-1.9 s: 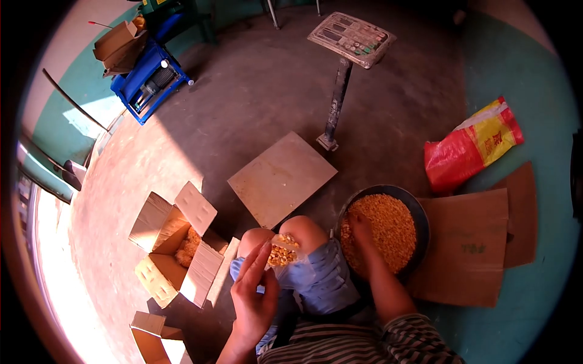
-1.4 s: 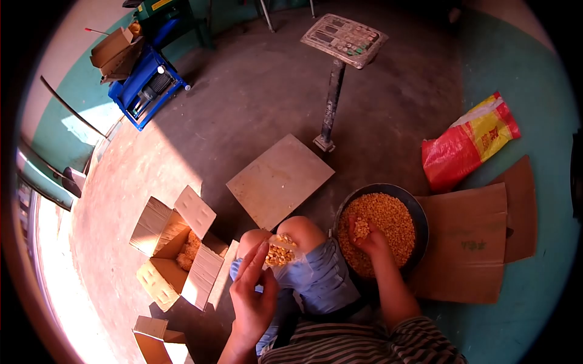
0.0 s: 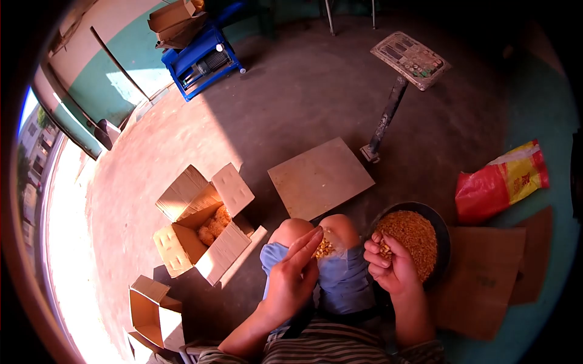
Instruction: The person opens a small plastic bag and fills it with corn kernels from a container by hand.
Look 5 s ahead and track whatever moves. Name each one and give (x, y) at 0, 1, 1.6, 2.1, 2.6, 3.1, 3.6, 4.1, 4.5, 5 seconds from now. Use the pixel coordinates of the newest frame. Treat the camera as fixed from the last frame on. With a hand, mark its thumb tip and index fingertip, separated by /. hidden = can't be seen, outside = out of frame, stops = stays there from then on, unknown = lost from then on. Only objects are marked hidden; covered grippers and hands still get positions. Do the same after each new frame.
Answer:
small clear plastic bag of corn: (326, 246) (315, 241) (316, 247) (315, 250) (328, 243) stops
handful of corn kernels: (384, 248) (326, 250) (322, 257) hidden hidden hidden hidden hidden hidden hidden
handful of corn kernels: hidden hidden hidden hidden hidden hidden (377, 249) (386, 254) (386, 259) (390, 246)
right hand: (386, 233)/(379, 240) (331, 242)/(319, 232) (330, 244)/(319, 234) (330, 248)/(315, 237) (410, 241)/(404, 235) (378, 250)/(377, 248) (382, 238)/(374, 239) (395, 243)/(385, 240) (393, 245)/(389, 244) (393, 232)/(390, 236)

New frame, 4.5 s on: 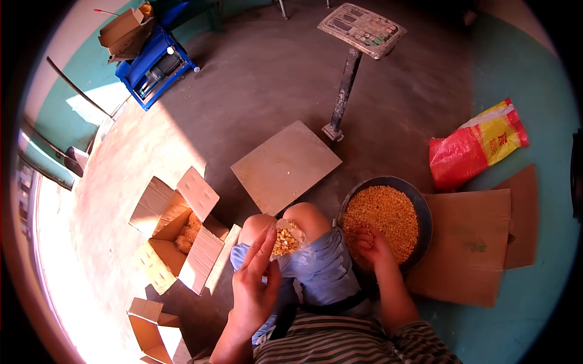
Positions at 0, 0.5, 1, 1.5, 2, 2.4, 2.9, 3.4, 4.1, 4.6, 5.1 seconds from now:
small clear plastic bag of corn: (286, 239) (283, 242) (277, 232) (275, 237) (277, 248) (276, 246) (285, 243) stops
handful of corn kernels: (363, 240) (359, 233) (286, 256) (282, 244) (281, 238) hidden hidden hidden hidden hidden hidden
right hand: (369, 225)/(364, 224) (360, 217)/(356, 222) (288, 241)/(271, 234) (291, 240)/(274, 225) (294, 241)/(281, 222) (306, 239)/(289, 222) (376, 207)/(365, 201) (359, 205)/(361, 199) (347, 214)/(347, 216) (362, 220)/(354, 220) (368, 220)/(360, 216)

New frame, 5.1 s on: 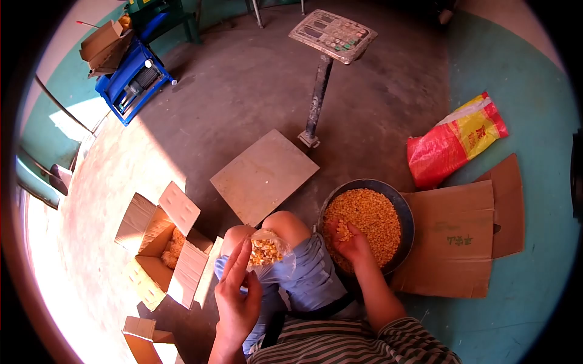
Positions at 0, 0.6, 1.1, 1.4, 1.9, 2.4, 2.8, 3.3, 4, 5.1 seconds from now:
small clear plastic bag of corn: (267, 250) (266, 250) (264, 250) (262, 251) (257, 243) (252, 252) (253, 257) (253, 259) (263, 251) (261, 249)
handful of corn kernels: (343, 232) (348, 235) (346, 235) (347, 234) (275, 268) (259, 253) (259, 249) hidden hidden hidden
right hand: (349, 223)/(340, 220) (352, 224)/(344, 220) (347, 222)/(341, 222) (347, 219)/(340, 219) (274, 255)/(256, 255) (265, 248)/(253, 241) (270, 248)/(256, 241) (272, 253)/(258, 235) (347, 211)/(338, 207) (335, 197)/(340, 195)

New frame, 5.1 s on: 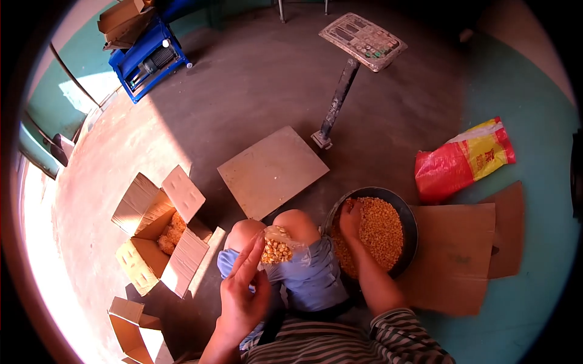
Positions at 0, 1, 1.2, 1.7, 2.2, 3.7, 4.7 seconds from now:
small clear plastic bag of corn: (278, 248) (279, 250) (280, 250) (279, 250) (268, 253) (270, 246) (262, 253)
handful of corn kernels: hidden (351, 239) (353, 238) (356, 238) (354, 241) (296, 269) (274, 255)
right hand: (345, 202)/(349, 200) (356, 228)/(351, 224) (358, 226)/(351, 223) (363, 225)/(356, 222) (357, 232)/(350, 228) (295, 251)/(275, 250) (287, 247)/(270, 238)

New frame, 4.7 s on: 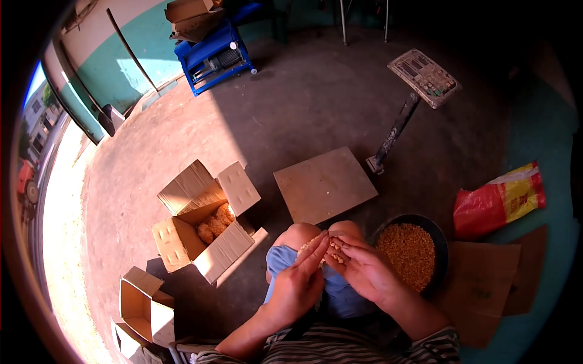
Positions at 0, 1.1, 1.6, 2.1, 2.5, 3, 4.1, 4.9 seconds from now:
small clear plastic bag of corn: (326, 248) (339, 248) (341, 246) (341, 247) (343, 247) (342, 248) (338, 247) (324, 242)
handful of corn kernels: hidden hidden hidden hidden hidden (384, 261) (399, 255) (335, 255)
right hand: (348, 246)/(335, 236) (395, 245)/(378, 237) (401, 258)/(403, 257) (378, 255)/(379, 252) (374, 254)/(375, 252) (389, 253)/(381, 253) (403, 241)/(399, 241) (338, 239)/(326, 235)

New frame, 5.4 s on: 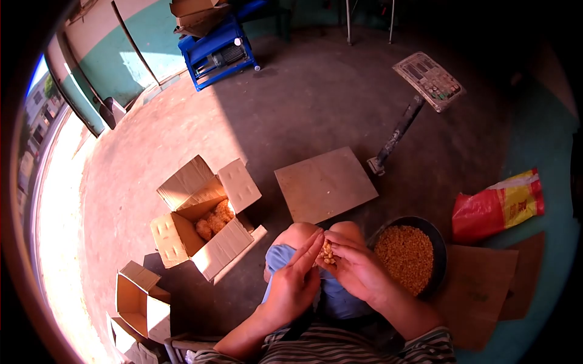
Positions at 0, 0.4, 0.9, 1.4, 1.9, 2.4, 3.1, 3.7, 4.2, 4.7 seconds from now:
small clear plastic bag of corn: (321, 249) (322, 253) (323, 252) (337, 248) stops
handful of corn kernels: hidden hidden hidden hidden hidden hidden (378, 257) (384, 260) (390, 257) (397, 260)
right hand: (336, 245)/(324, 234) (338, 247)/(325, 234) (359, 250)/(336, 234) (415, 249)/(416, 244) (406, 237)/(409, 233) (381, 237)/(384, 234) (388, 248)/(380, 245) (394, 254)/(384, 247) (401, 250)/(391, 241) (402, 250)/(396, 243)

